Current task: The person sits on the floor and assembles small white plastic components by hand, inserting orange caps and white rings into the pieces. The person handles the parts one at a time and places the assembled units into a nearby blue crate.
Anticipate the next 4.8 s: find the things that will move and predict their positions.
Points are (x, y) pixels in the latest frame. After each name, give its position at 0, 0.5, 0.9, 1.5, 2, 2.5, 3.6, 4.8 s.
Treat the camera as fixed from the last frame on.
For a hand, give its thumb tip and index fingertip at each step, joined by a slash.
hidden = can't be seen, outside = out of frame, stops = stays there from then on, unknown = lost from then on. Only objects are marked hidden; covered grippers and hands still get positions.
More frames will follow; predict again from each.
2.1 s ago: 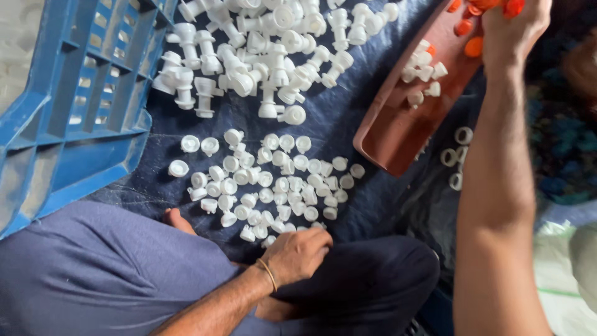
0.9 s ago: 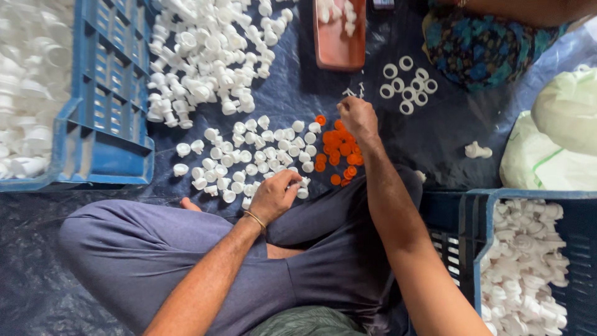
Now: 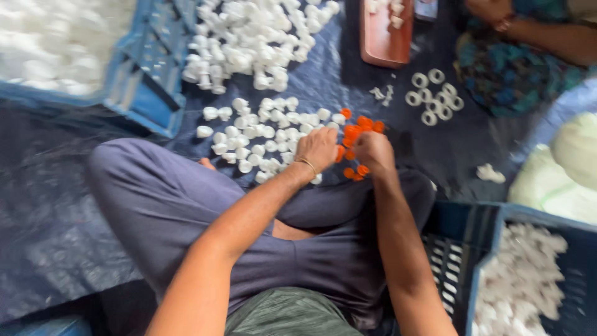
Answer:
white plastic tap body: hidden hidden (220, 53) (302, 154) (303, 149) (298, 139) (298, 152) (296, 148)
orange cap: hidden (350, 128) (356, 119) (308, 152) (307, 152) (303, 137) (300, 150) hidden
small white plastic cap: hidden hidden hidden hidden hidden (331, 138) (318, 158) (299, 144)
left hand: (333, 142)/(331, 135) (248, 61)/(249, 42) (232, 55)/(219, 43) (310, 161)/(309, 143) (314, 164)/(304, 132) (302, 147)/(302, 126) (313, 158)/(315, 150) (307, 148)/(302, 141)
right hand: (357, 143)/(357, 144) (353, 131)/(353, 122) (357, 123)/(361, 116) (313, 159)/(313, 150) (306, 164)/(310, 145) (331, 147)/(330, 137) (325, 159)/(321, 151) (430, 89)/(455, 82)

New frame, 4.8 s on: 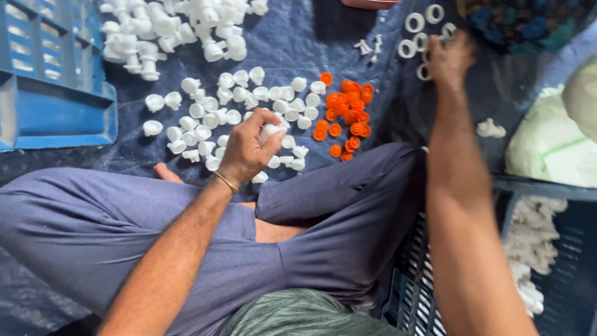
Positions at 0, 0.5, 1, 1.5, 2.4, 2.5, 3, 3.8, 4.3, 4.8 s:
white plastic tap body: (270, 134) (266, 136) (259, 152) (271, 148) (282, 154) (279, 155) (277, 159) (285, 160) (284, 160) (290, 164)
small white plastic cap: (273, 130) (281, 130) (289, 122) (290, 128) hidden hidden hidden hidden hidden hidden
bunch of white rings: (440, 51) (415, 89) (389, 107) stops
white ring: hidden hidden (389, 78) (305, 131) (297, 138) (296, 140) (296, 140) hidden hidden hidden
left hand: (283, 133)/(276, 124) (290, 134)/(284, 124) (298, 133)/(290, 113) (293, 138)/(286, 119) (280, 146)/(285, 129) (283, 148)/(285, 132) (289, 152)/(285, 136) (276, 131)/(275, 123) (264, 128)/(262, 118) (276, 136)/(277, 129)
right hand: (426, 30)/(456, 18) (406, 59)/(420, 47) (392, 70)/(389, 65) (309, 133)/(301, 105) (299, 150)/(297, 127) (300, 151)/(298, 130) (297, 151)/(296, 133) (286, 147)/(285, 148) (276, 149)/(279, 146) (280, 140)/(278, 149)

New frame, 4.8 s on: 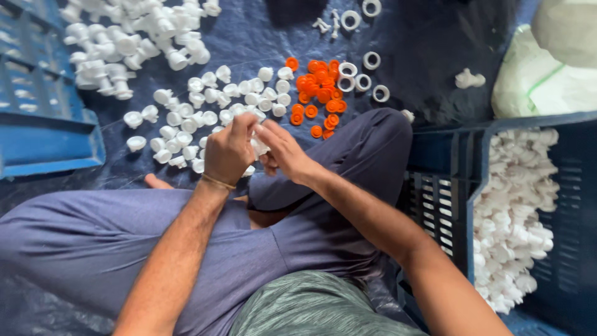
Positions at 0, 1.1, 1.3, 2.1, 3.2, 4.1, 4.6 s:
white plastic tap body: (258, 142) (357, 48) (421, 70) (418, 27) stops
white plastic tap body: hidden hidden hidden (190, 87) (247, 132) (230, 121) (231, 126)
orange cap: hidden hidden hidden (292, 59) (246, 131) (229, 119) (232, 125)
small white plastic cap: hidden hidden hidden hidden hidden (280, 105) (250, 112)
left hand: (251, 124)/(250, 117) (252, 120)/(235, 99) (232, 102)/(219, 87) (200, 96)/(191, 70) (255, 138)/(258, 113) (242, 116)/(246, 114) (246, 118)/(242, 111)
right hand: (258, 129)/(259, 138) (381, 52)/(362, 53) (418, 51)/(397, 55) (295, 60)/(294, 48) (257, 135)/(247, 131) (282, 105)/(281, 97) (260, 112)/(254, 109)

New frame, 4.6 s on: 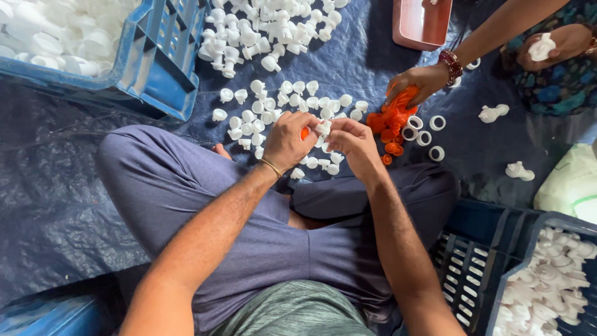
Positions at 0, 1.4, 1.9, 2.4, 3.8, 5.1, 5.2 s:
white plastic tap body: (304, 134) (321, 132) (326, 136) (325, 136) (326, 133) (332, 150) (342, 122)
white ring: hidden (408, 135) (339, 135) (331, 136) (330, 132) hidden hidden
left hand: (319, 132)/(318, 126) (325, 138)/(326, 122) (324, 144)/(336, 123) (320, 142)/(321, 125) (319, 140)/(320, 101) (320, 143)/(339, 121) (321, 140)/(331, 109)
right hand: (332, 132)/(327, 128) (409, 131)/(418, 123) (336, 147)/(344, 122) (329, 147)/(330, 130) (339, 138)/(338, 140) (335, 129)/(330, 140) (364, 120)/(352, 127)

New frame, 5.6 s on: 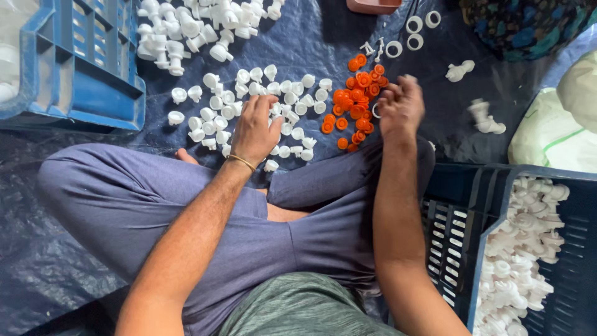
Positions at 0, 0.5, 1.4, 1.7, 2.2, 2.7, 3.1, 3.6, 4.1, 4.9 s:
white plastic tap body: (479, 113) (516, 90) stops
white plastic tap body: (221, 50) (221, 50) (251, 109) (279, 112) (285, 115) (282, 123) (285, 125) (284, 124) (283, 120) (287, 137)
orange cap: hidden hidden (340, 95) (340, 94) (329, 93) (284, 121) (289, 123) (287, 123) (284, 119) (289, 137)
left hand: (279, 119)/(273, 100) (267, 104)/(270, 95) (265, 114)/(255, 98) (289, 119)/(281, 102) (293, 122)/(288, 106) (292, 132)/(290, 117) (292, 134)/(293, 119) (291, 132)/(293, 118) (289, 127)/(291, 115) (288, 148)/(300, 119)
right hand: (412, 80)/(403, 82) (325, 95)/(327, 91) (339, 97)/(341, 89) (340, 92)/(343, 89) (326, 97)/(328, 91) (286, 126)/(288, 118) (293, 126)/(293, 119) (293, 125)/(293, 118) (303, 123)/(291, 116) (300, 139)/(288, 135)

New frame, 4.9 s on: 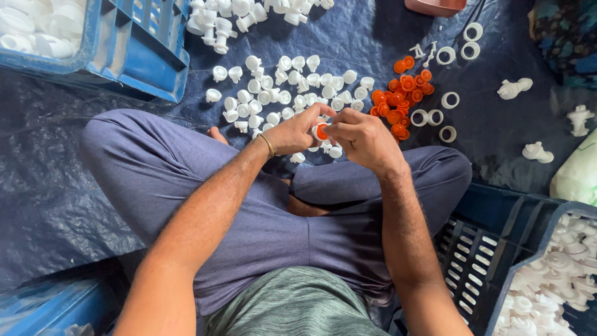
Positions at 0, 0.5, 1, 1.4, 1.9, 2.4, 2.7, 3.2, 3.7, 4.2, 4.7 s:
white plastic tap body: (320, 132) (319, 143) (319, 130) (317, 118) (318, 115) (312, 106) (301, 95) (320, 106) (311, 98) (323, 102) (327, 109)
orange cap: (322, 132) (322, 143) (320, 129) (317, 121) (317, 113) (311, 105) (301, 95) hidden hidden hidden hidden
small white plastic cap: hidden hidden hidden hidden (369, 81) (332, 101) (321, 94) (324, 102) (315, 94) (327, 100) (333, 108)
white ring: hidden hidden hidden hidden hidden hidden hidden hidden hidden (419, 111) (343, 102)
left hand: (319, 143)/(335, 116) (315, 152)/(338, 125) (321, 143)/(337, 120) (321, 114)/(329, 121) (330, 118)/(328, 120) (329, 105)/(324, 99) (319, 91)/(314, 92) (334, 119)/(329, 94) (324, 102)/(323, 88) (335, 110)/(330, 91) (334, 120)/(333, 100)
right hand: (333, 136)/(322, 130) (329, 149)/(321, 140) (333, 137)/(329, 131) (384, 91)/(384, 84) (363, 81)/(369, 74) (340, 95)/(341, 98) (321, 102)/(326, 95) (333, 109)/(335, 104) (384, 97)/(386, 87) (419, 106)/(423, 100) (346, 107)/(341, 99)

